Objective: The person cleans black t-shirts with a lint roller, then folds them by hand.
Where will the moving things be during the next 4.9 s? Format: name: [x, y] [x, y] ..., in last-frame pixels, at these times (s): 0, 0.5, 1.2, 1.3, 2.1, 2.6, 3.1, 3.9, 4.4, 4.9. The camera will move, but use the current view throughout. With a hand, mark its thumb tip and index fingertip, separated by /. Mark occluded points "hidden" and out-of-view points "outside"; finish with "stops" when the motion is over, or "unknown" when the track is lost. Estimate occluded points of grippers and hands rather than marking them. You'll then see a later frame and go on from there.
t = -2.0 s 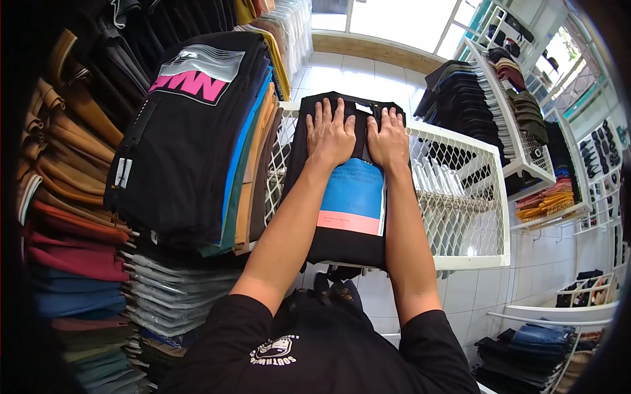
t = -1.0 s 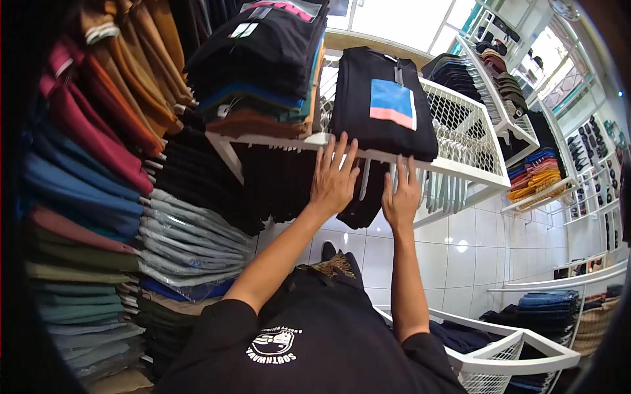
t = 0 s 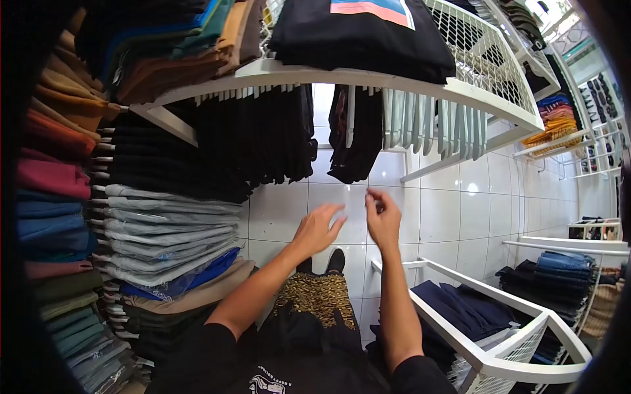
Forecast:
black t-shirt with small white chest lettering: hidden [375, 128] [375, 128] [373, 122] [371, 141] [375, 200] [381, 320] outside hidden hidden
white hanger with red label: hidden hidden hidden hidden [373, 114] [380, 168] [390, 268] outside outside outside
left hand: [343, 219]/[341, 207] [359, 153]/[362, 130] [354, 155]/[354, 131] [353, 154]/[354, 129] [357, 164]/[364, 134] [352, 187]/[363, 163] [358, 292]/[362, 264] outside outside outside
right hand: [368, 196]/[369, 190] [382, 142]/[384, 134] [369, 131]/[377, 127] [369, 127]/[377, 125] [363, 167]/[367, 161] [376, 235]/[375, 230] [393, 329]/[397, 324] outside outside outside

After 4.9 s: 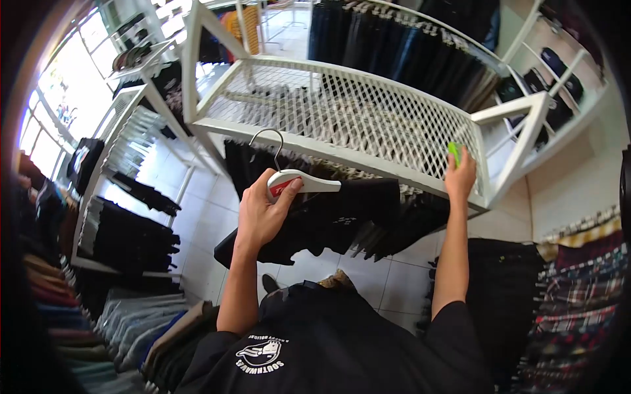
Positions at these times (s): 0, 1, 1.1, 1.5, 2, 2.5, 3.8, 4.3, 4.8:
black t-shirt with small white chest lettering: [315, 222] [194, 228] [188, 224] [168, 214] [160, 233] [164, 245] [177, 252] [158, 234] [155, 231]
white hanger with red label: [288, 182] [163, 201] [158, 197] [133, 187] [134, 209] [141, 220] [162, 245] stops
green lint brush: [454, 153] [318, 180] [292, 184] [183, 241] [194, 197] [189, 206] [248, 190] [241, 178] [209, 178]
left hand: [300, 182]/[286, 189] [164, 199]/[166, 202] [158, 195]/[164, 195] [132, 184]/[143, 186] [134, 206]/[142, 207] [142, 218]/[146, 220] [161, 251]/[159, 234] [161, 253]/[167, 238] [162, 255]/[164, 240]
right hand: [450, 155]/[463, 147] [307, 183]/[335, 165] [278, 187]/[305, 168] [194, 249]/[181, 229] [189, 206]/[202, 175] [189, 215]/[197, 184] [244, 190]/[258, 168] [232, 182]/[246, 160] [204, 187]/[213, 159]

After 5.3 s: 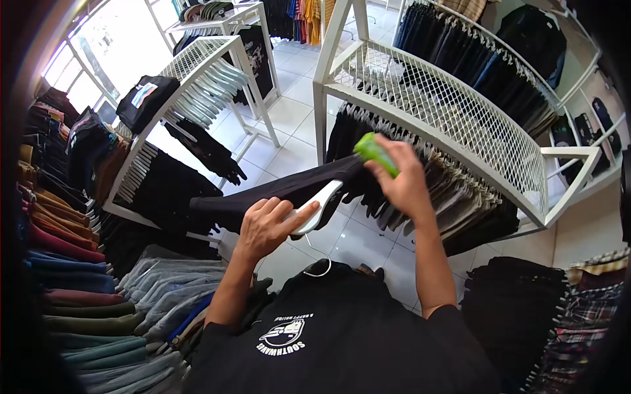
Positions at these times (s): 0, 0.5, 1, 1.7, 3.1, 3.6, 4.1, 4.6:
black t-shirt with small white chest lettering: [294, 189] [306, 201] [304, 196] [305, 202] [299, 205] [284, 186] [277, 177] [273, 194]
white hanger with red label: [311, 211] [275, 162] [262, 157] [273, 170] [291, 147] [251, 130] [238, 121] [248, 138]
green lint brush: [376, 155] [357, 164] [405, 135] [384, 154] [348, 189] [313, 228] [296, 216] [296, 193]
left hand: [293, 218]/[318, 203] [272, 164]/[274, 168] [257, 155]/[267, 162] [277, 169]/[273, 179] [280, 150]/[265, 150] [265, 133]/[264, 142] [243, 124]/[260, 130] [246, 142]/[261, 158]
right hand: [368, 165]/[378, 136] [352, 173]/[371, 151] [394, 138]/[417, 126] [374, 159]/[397, 135] [333, 219]/[333, 182] [311, 245]/[305, 208] [291, 232]/[296, 199] [287, 206]/[298, 175]

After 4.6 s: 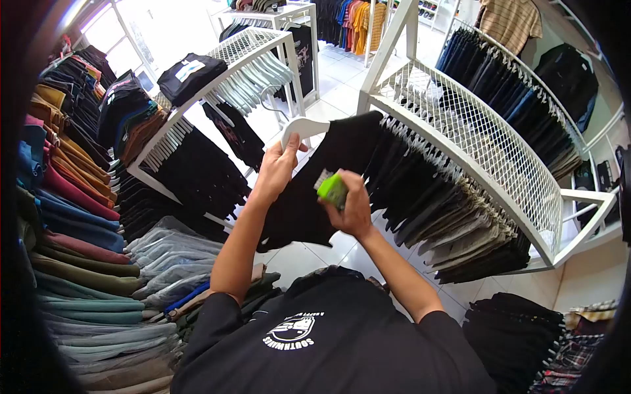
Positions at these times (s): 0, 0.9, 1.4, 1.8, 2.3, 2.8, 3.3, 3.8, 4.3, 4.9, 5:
black t-shirt with small white chest lettering: [311, 187] [331, 193] [347, 197] [347, 202] [343, 210] [322, 208] [270, 204] [254, 184] [272, 200] [360, 188] [372, 197]
white hanger with red label: [297, 130] [293, 152] [310, 163] [311, 168] [309, 181] [303, 191] [288, 190] [282, 197] [285, 199] [310, 151] [339, 154]
green lint brush: [332, 190] [423, 155] [428, 171] [432, 179] [430, 178] [419, 153] [384, 129] [356, 124] [374, 139] [457, 180] [453, 193]
left hand: [295, 134]/[304, 152] [290, 152]/[297, 177] [308, 169]/[310, 191] [308, 175]/[308, 193] [317, 189]/[315, 184] [306, 197]/[307, 185] [272, 195]/[281, 177] [268, 201]/[277, 183] [271, 200]/[280, 184] [314, 157]/[317, 162] [342, 160]/[341, 170]
right hand: [320, 202]/[338, 173] [409, 151]/[438, 147] [416, 168]/[442, 162] [422, 175]/[442, 172] [422, 175]/[440, 171] [410, 153]/[429, 138] [376, 130]/[388, 111] [348, 130]/[358, 107] [363, 147]/[388, 121] [440, 175]/[469, 175] [437, 191]/[472, 185]

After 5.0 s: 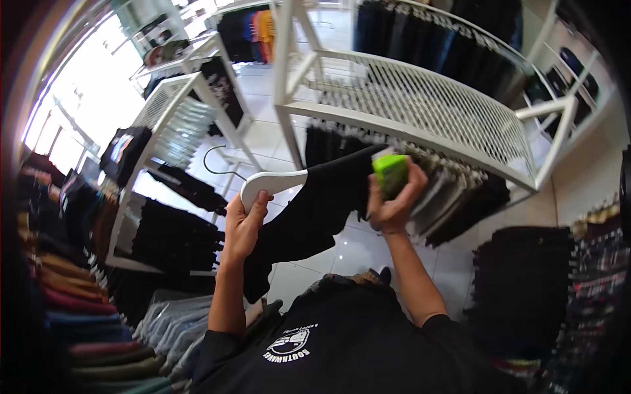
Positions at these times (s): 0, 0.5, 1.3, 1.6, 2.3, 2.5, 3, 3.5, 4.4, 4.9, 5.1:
black t-shirt with small white chest lettering: [308, 212] [419, 204] [478, 204] [433, 204] [281, 237] [254, 239] [256, 215] [400, 194] [455, 88] [420, 99] [418, 105]
white hanger with red label: [260, 185] [395, 164] [460, 177] [420, 171] [235, 175] [214, 174] [255, 143] [411, 125] [474, 25] [426, 45] [424, 50]
green lint brush: [389, 173] [478, 194] [513, 150] stops
left hand: [263, 191]/[270, 198] [398, 169]/[394, 181] [467, 184]/[456, 181] [434, 186]/[421, 174] [270, 178]/[253, 183] [228, 192]/[222, 190] [228, 171]/[220, 166] [386, 142]/[371, 131] [406, 21]/[382, 15] [397, 43]/[378, 46] [395, 49]/[378, 52]
right hand: [372, 178]/[407, 158] [465, 197]/[496, 184] [509, 154]/[522, 144] [464, 185]/[457, 170] [280, 213]/[285, 204] [257, 218]/[257, 208] [324, 158]/[326, 134] [464, 160]/[474, 156] [517, 79]/[522, 80] [456, 68]/[463, 73] [451, 69]/[459, 73]

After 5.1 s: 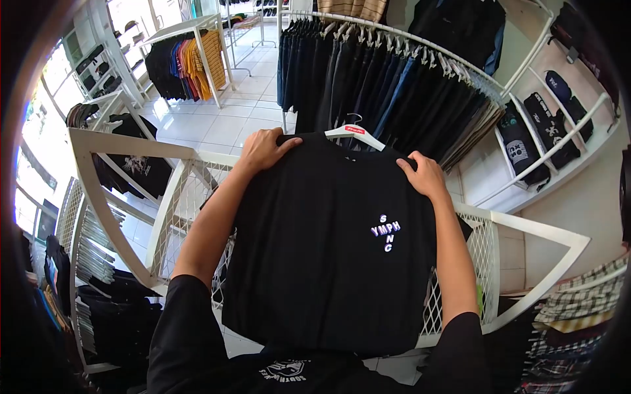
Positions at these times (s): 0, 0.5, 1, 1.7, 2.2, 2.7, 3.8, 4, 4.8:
black t-shirt with small white chest lettering: [333, 241] [326, 239] [330, 240] [332, 243] [321, 244] [322, 244] [324, 244] [325, 247] [335, 272]
white hanger with red label: [354, 131] [364, 128] [366, 133] [339, 149] hidden hidden hidden hidden hidden
left hand: [300, 140]/[275, 144] [291, 129]/[282, 143] [294, 130]/[285, 142] [291, 133]/[284, 138] [294, 136]/[285, 141] [294, 132]/[285, 133] [289, 128]/[282, 131] [288, 130]/[281, 132] [299, 314]/[281, 307]
right hand: [398, 161]/[412, 161] [373, 140]/[379, 128] [377, 147]/[381, 132] [390, 150]/[392, 145] [347, 130]/[345, 127] [344, 155]/[341, 154] [337, 168]/[336, 176] [345, 170]/[354, 174] [407, 245]/[414, 237]

